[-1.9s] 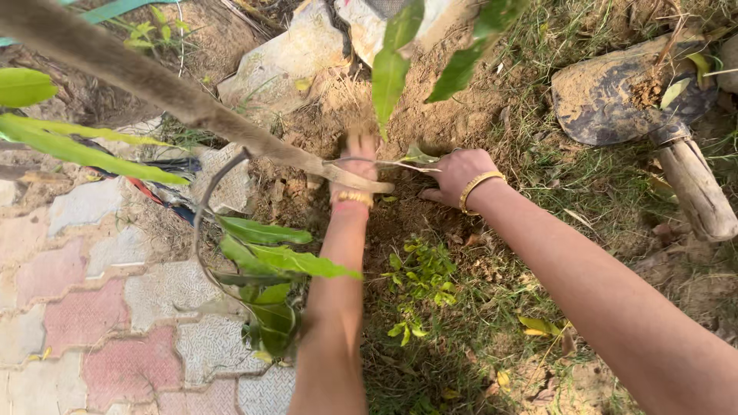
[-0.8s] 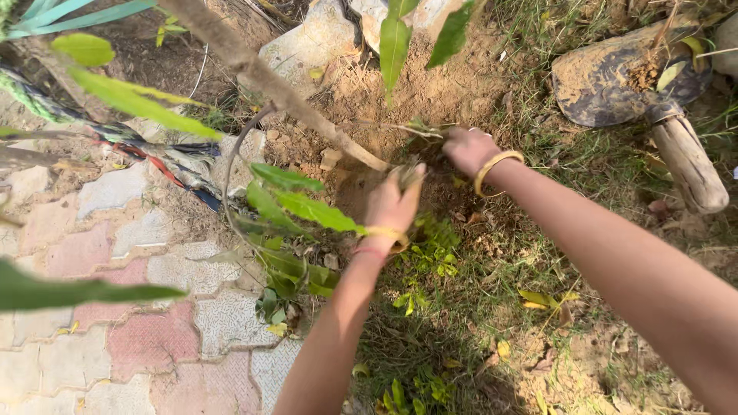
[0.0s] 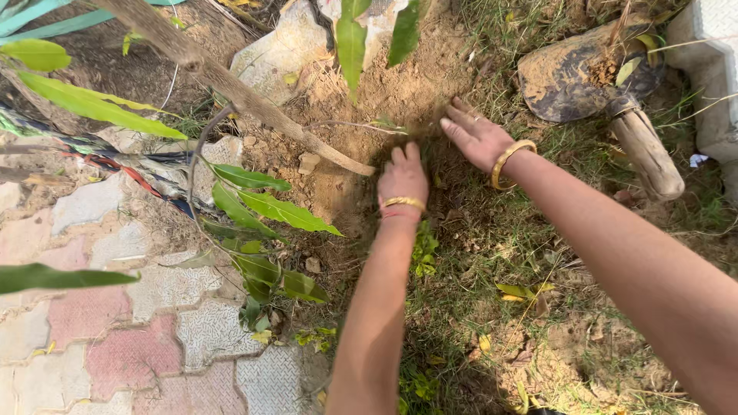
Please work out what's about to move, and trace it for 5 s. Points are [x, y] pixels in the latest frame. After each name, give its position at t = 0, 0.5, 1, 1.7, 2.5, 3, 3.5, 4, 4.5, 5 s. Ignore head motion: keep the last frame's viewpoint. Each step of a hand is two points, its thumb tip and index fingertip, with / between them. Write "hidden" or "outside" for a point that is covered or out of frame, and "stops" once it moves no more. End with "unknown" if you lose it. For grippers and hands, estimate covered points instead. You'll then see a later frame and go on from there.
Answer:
left hand: [412, 167]/[408, 155] [404, 165]/[404, 143] [357, 218]/[376, 198] [352, 215]/[359, 195] [375, 207]/[387, 197] [386, 168]/[395, 182] [346, 239]/[339, 235] [360, 188]/[369, 204] [380, 221]/[364, 218] [367, 218]/[361, 209]
right hand: [445, 126]/[451, 104] [444, 171]/[444, 122] [445, 174]/[444, 129] [447, 180]/[444, 143] [455, 187]/[444, 145] [457, 188]/[445, 145] [459, 194]/[447, 151] stops

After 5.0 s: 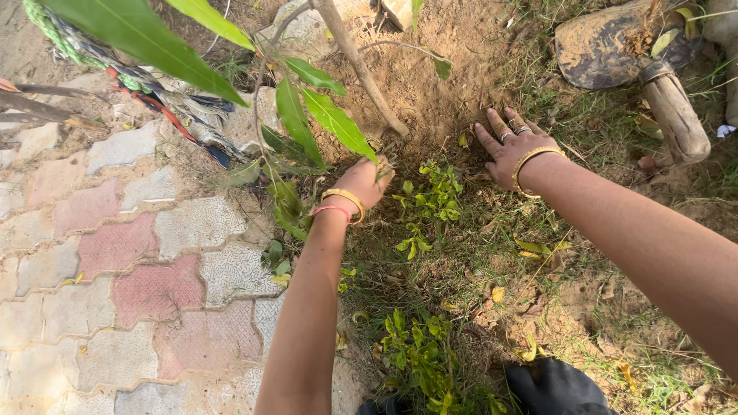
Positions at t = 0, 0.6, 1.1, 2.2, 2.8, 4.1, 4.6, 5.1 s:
left hand: [394, 180]/[387, 173] [405, 152]/[404, 168] [466, 146]/[457, 154] [364, 163]/[343, 175] [373, 157]/[364, 158] [401, 189]/[385, 209] [409, 189]/[395, 189] [406, 185]/[401, 163]
right hand: [486, 166]/[476, 126] [483, 187]/[453, 143] [504, 162]/[478, 129] [486, 159]/[470, 144] [488, 160]/[486, 155] [468, 86]/[460, 55] [470, 166]/[469, 155] [426, 146]/[438, 144]

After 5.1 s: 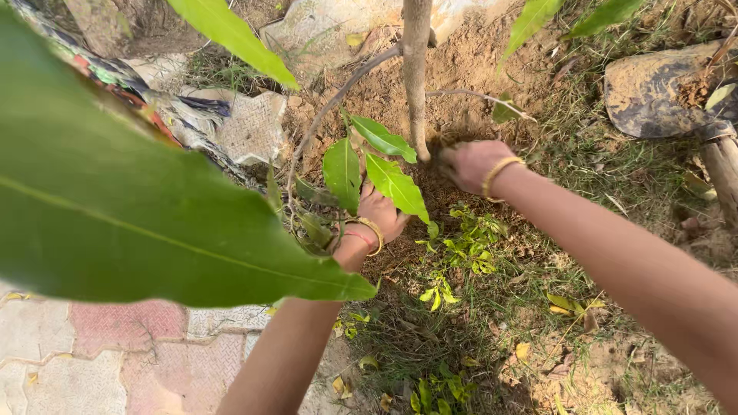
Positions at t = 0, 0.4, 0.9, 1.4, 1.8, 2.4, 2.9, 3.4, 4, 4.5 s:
left hand: [413, 206]/[408, 180] [410, 211]/[413, 185] [384, 212]/[371, 178] [370, 192]/[361, 167] [412, 166]/[403, 146] [405, 171]/[397, 166] [391, 165]/[389, 161] [335, 120]/[350, 119] [401, 165]/[399, 160] [393, 165]/[393, 152]
right hand: [443, 169]/[453, 165] [439, 128]/[440, 118] [465, 167]/[455, 160] [446, 155]/[457, 157] [461, 173]/[446, 149] [460, 171]/[451, 159] stops

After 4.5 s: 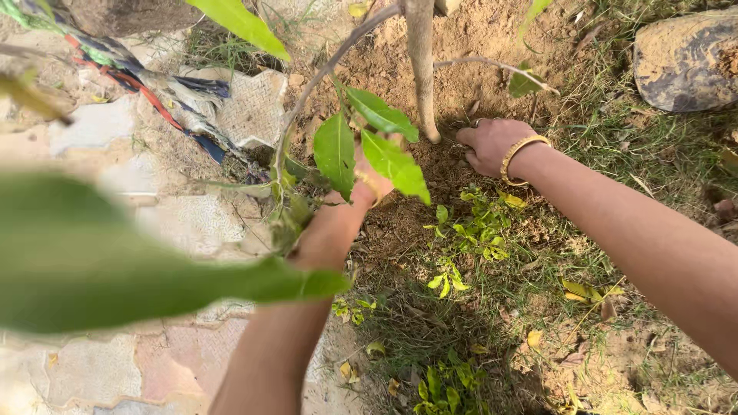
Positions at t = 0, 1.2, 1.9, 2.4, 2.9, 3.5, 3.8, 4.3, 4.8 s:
thin pale dry twig: hidden [469, 139] [524, 120] [577, 140] outside [712, 282] [698, 284] stops
left hand: [398, 148]/[399, 135] [376, 147]/[373, 143] [446, 132]/[436, 113] [548, 144]/[514, 112] [505, 172]/[505, 173] [410, 172]/[413, 169] [423, 183]/[420, 173] [434, 180]/[428, 177] [438, 190]/[436, 168]
right hand: [469, 153]/[464, 140] [467, 147]/[474, 137] [517, 127]/[521, 120] [566, 147]/[557, 136] [727, 135]/[720, 145] [542, 118]/[569, 142] [542, 139]/[591, 117] [508, 139]/[517, 132] [507, 136]/[515, 130]

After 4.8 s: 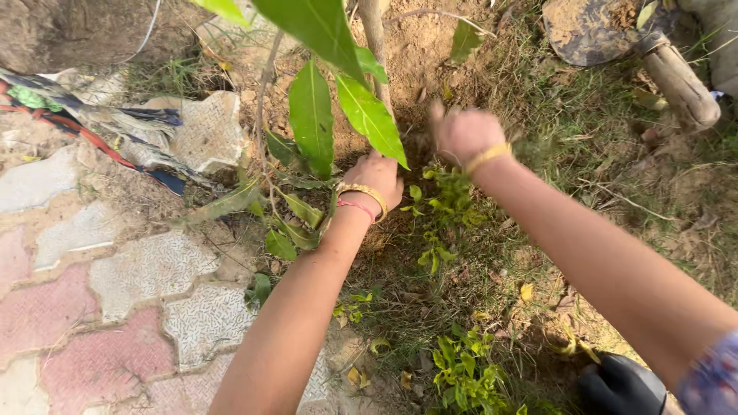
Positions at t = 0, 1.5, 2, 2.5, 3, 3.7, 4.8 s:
left hand: [397, 183]/[389, 164] [399, 182]/[380, 164] [401, 184]/[388, 160] [396, 186]/[385, 163] [348, 179]/[344, 180] [376, 155]/[365, 130] [354, 124]/[348, 103]
right hand: [445, 120]/[450, 115] [407, 124]/[417, 118] [422, 92]/[428, 87] [425, 145]/[425, 141] [340, 148]/[340, 141] [365, 106]/[348, 110] [428, 133]/[426, 95]

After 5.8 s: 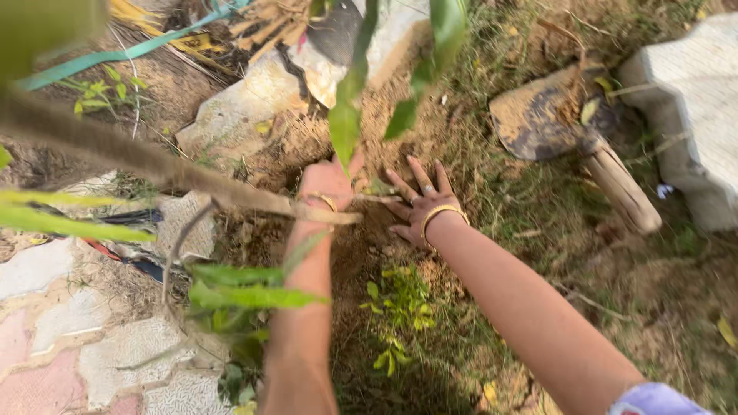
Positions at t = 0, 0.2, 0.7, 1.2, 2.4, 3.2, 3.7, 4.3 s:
left hand: [349, 183]/[349, 151] [334, 203]/[325, 190] [327, 215]/[304, 178] [329, 244]/[310, 233] [320, 220]/[314, 214] [322, 209]/[319, 198] [334, 138]/[328, 145] [310, 173]/[297, 144]
right hand: [392, 228]/[384, 198] [389, 231]/[383, 201] [430, 162]/[390, 162] [384, 235]/[375, 197] [395, 237]/[374, 193] [411, 235]/[398, 195] [409, 230]/[393, 187] [415, 235]/[403, 199]

